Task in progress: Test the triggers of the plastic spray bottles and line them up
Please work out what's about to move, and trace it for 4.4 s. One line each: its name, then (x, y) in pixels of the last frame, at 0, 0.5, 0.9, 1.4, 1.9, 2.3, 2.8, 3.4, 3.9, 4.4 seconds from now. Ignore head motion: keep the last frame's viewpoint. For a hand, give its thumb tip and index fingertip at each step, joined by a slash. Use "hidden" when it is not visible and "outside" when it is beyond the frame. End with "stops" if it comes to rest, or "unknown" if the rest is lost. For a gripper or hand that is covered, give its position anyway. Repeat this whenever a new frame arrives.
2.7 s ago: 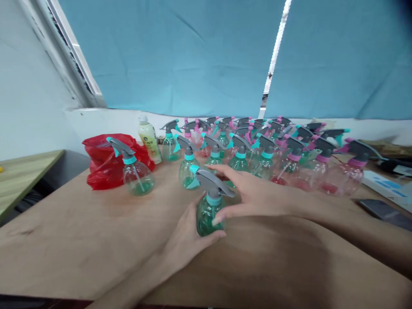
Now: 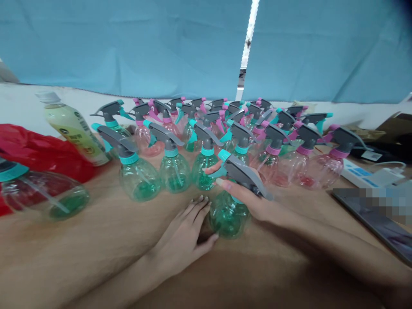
right hand: (219, 183)/(214, 178) (218, 183)/(214, 176) (219, 184)/(214, 177) (220, 181)/(222, 185) (221, 182)/(221, 185) (224, 184)/(219, 180) (223, 182)/(218, 179) (223, 183)/(218, 178) (225, 182)/(228, 192) (223, 182)/(228, 191)

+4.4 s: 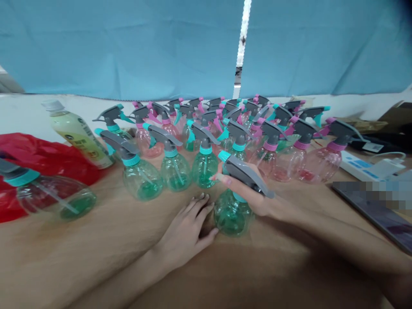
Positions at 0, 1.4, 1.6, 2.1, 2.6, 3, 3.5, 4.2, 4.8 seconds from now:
right hand: (220, 178)/(225, 187) (219, 180)/(213, 167) (219, 180)/(213, 165) (218, 180)/(211, 165) (219, 180)/(215, 174) (221, 178)/(225, 185) (219, 182)/(217, 177) stops

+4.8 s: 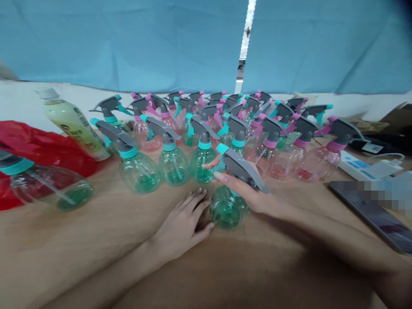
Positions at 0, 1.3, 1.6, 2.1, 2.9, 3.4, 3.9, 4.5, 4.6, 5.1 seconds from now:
green spray bottle with grey and teal trigger: (231, 194) (233, 195) (231, 195) (168, 243) (82, 195) (92, 181) (90, 174) stops
green spray bottle with grey and teal trigger: (136, 163) (136, 163) (136, 163) (136, 163) (135, 171) (144, 169) (142, 193) (182, 234) (189, 230) (230, 214)
left hand: (211, 224)/(211, 201) (211, 226)/(212, 197) (219, 229)/(214, 191) (189, 260)/(163, 214) (96, 205)/(69, 185) (101, 186)/(73, 166) (91, 236)/(58, 204) (189, 278)/(168, 219) (197, 274)/(178, 218) (246, 250)/(232, 202)
right hand: (216, 177)/(213, 171) (217, 175)/(220, 181) (215, 177)/(209, 167) (126, 227)/(126, 202) (82, 135)/(101, 119) (103, 141)/(123, 140) (91, 166)/(113, 157) (95, 284)/(157, 239) outside/(166, 240) (217, 235)/(213, 187)

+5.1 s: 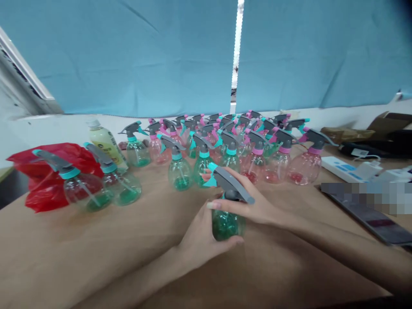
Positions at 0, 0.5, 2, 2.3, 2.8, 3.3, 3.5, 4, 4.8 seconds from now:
green spray bottle with grey and teal trigger: (229, 212) (231, 202) (238, 190) stops
left hand: (239, 237)/(227, 198) (235, 230)/(221, 188) (220, 218)/(220, 198) stops
right hand: (209, 209)/(208, 181) (214, 177)/(212, 176) (223, 166)/(222, 174) (222, 168)/(217, 166) (220, 176)/(214, 165) (228, 179)/(213, 165) (228, 179)/(213, 166) (226, 177)/(212, 165) (230, 181)/(215, 170)

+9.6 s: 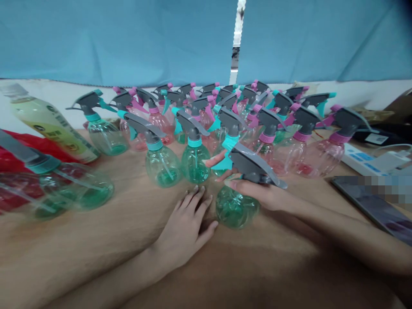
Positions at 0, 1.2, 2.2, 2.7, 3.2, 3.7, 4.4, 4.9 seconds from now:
right hand: (230, 186)/(210, 165) (229, 185)/(209, 158) (221, 180)/(211, 169) (221, 179)/(211, 167) (221, 180)/(210, 167) (221, 181)/(210, 167) (221, 181)/(210, 164) (222, 179)/(218, 175)

